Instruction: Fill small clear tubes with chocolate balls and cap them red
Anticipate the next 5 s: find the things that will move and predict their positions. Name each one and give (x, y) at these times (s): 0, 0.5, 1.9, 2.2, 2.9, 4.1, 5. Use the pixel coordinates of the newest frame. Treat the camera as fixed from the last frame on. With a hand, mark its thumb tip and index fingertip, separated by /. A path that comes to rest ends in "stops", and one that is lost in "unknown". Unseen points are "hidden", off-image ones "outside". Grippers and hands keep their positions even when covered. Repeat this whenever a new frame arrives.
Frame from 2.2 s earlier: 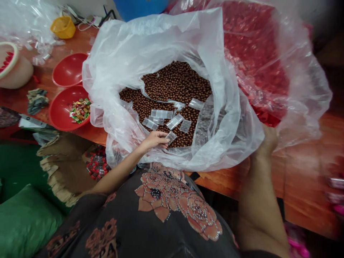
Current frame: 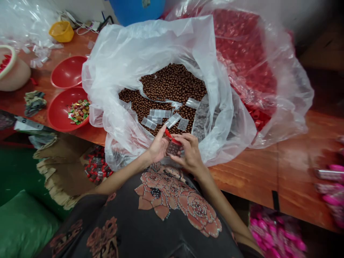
small clear plastic tube: (183, 124) (183, 124) (183, 124) (181, 127) (178, 132) (180, 128) (178, 134)
red plastic cap: hidden hidden hidden hidden hidden (236, 139) (188, 129)
left hand: (166, 125)/(186, 139) (169, 130)/(175, 146) (142, 125)/(146, 124) (183, 123)/(186, 128) (182, 137)/(176, 137) (182, 133)/(181, 127) (179, 139)/(181, 133)

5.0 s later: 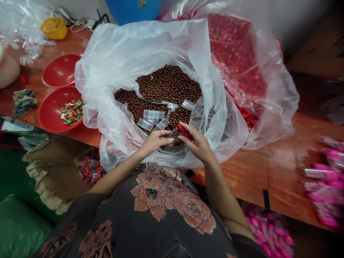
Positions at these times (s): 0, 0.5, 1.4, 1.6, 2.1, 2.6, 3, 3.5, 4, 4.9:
small clear plastic tube: (174, 135) (173, 138) (169, 135) (168, 135) (169, 139) (167, 139) (166, 141) (166, 149) (163, 150) (135, 122)
red plastic cap: (183, 131) (184, 128) (181, 127) (182, 127) (186, 129) (169, 133) (169, 135) (165, 138) (164, 141) (136, 121)
left hand: (175, 140)/(177, 134) (170, 140)/(174, 135) (167, 138)/(169, 132) (167, 139)/(168, 133) (170, 143)/(172, 135) (173, 146)/(175, 138) (172, 145)/(174, 137) (157, 125)/(172, 135) (164, 131)/(172, 140) (140, 118)/(137, 124)
right hand: (180, 137)/(178, 122) (182, 133)/(181, 122) (179, 134)/(179, 121) (179, 132)/(179, 121) (190, 127)/(183, 119) (171, 144)/(168, 128) (166, 146)/(172, 124) (164, 152)/(167, 136) (160, 155)/(165, 135) (253, 127)/(251, 124)

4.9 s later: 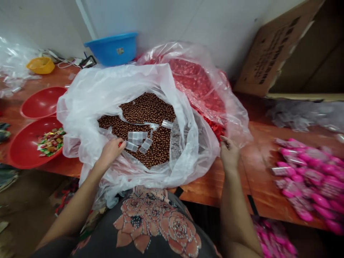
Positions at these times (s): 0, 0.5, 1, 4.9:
left hand: (124, 141)/(122, 146) (75, 159)/(75, 159) (118, 148)/(119, 142) (167, 161)/(168, 154)

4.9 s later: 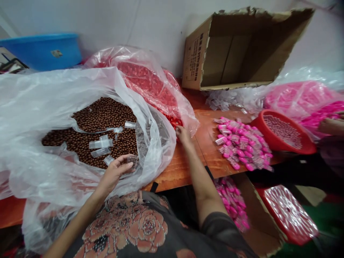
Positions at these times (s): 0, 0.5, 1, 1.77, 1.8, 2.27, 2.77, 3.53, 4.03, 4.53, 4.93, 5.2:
small clear plastic tube: (130, 161) (129, 163) (127, 163) (127, 169) (127, 169) (120, 173) (122, 175) hidden hidden (20, 212) stops
red plastic cap: hidden (185, 126) (132, 156) (129, 159) (129, 159) (127, 162) (124, 164) hidden hidden (16, 206) stops
small clear plastic tube: (109, 161) (109, 161) (109, 161) (109, 161) (109, 161) (109, 161) (109, 161) (109, 161) (109, 161) (113, 166) stops
small clear plastic tube: hidden hidden hidden hidden hidden hidden hidden hidden hidden hidden (124, 164) (129, 145)
left hand: (133, 163)/(134, 156) (135, 165)/(137, 157) (131, 168)/(134, 156) (124, 162)/(129, 156) (122, 160)/(129, 155) (114, 159)/(125, 152) (113, 157)/(129, 155) outside/(8, 194) (4, 212)/outside (116, 166)/(113, 156) (114, 166)/(113, 160) (113, 166)/(112, 162)
right hand: (176, 133)/(175, 129) (182, 127)/(181, 124) (135, 161)/(128, 155) (125, 176)/(126, 157) (125, 176)/(125, 157) (129, 172)/(133, 156) (120, 184)/(118, 161) unknown

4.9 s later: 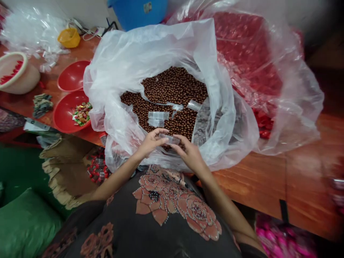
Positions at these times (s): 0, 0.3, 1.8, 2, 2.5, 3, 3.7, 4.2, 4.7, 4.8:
small clear plastic tube: (164, 138) (163, 139) (182, 134) (184, 132) (182, 132) (185, 140) (180, 143) (178, 141) (170, 151) (171, 151)
small clear plastic tube: (174, 140) (186, 125) (185, 114) stops
red plastic cap: hidden hidden hidden (282, 128) (290, 137) (201, 131) (186, 134) (180, 133) (173, 143) (174, 143)
left hand: (169, 140)/(167, 133) (164, 138)/(164, 134) (180, 136)/(182, 134) (184, 135)/(184, 132) (182, 136)/(181, 131) (182, 144)/(185, 137) (182, 147)/(184, 141) (181, 143)/(181, 139) (173, 135)/(180, 141) (173, 136)/(180, 140)
right hand: (174, 146)/(173, 136) (185, 131)/(189, 119) unknown

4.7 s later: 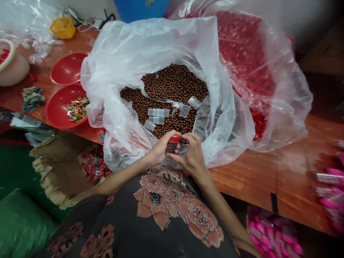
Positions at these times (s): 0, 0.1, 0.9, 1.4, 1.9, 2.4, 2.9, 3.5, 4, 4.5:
small clear plastic tube: (171, 147) (172, 147) (160, 150) hidden hidden hidden hidden hidden hidden hidden
red plastic cap: (174, 139) (175, 139) (162, 141) hidden hidden hidden hidden hidden hidden hidden
small clear plastic tube: (149, 125) (149, 125) (149, 125) (149, 125) (149, 125) (149, 125) (149, 125) (161, 129) (170, 132) (178, 132)
left hand: (175, 131)/(181, 137) (175, 132)/(181, 136) (159, 133)/(169, 139) (95, 132)/(103, 133) (111, 134)/(111, 127) (111, 133)/(110, 127) (81, 145)/(75, 141) (153, 127)/(152, 123) (172, 132)/(173, 129) (180, 133)/(179, 129)
right hand: (171, 152)/(180, 135) (170, 152)/(180, 133) (158, 154)/(162, 137) (150, 156)/(145, 141) (154, 157)/(148, 149) (158, 158)/(152, 150) (233, 138)/(240, 133) unknown

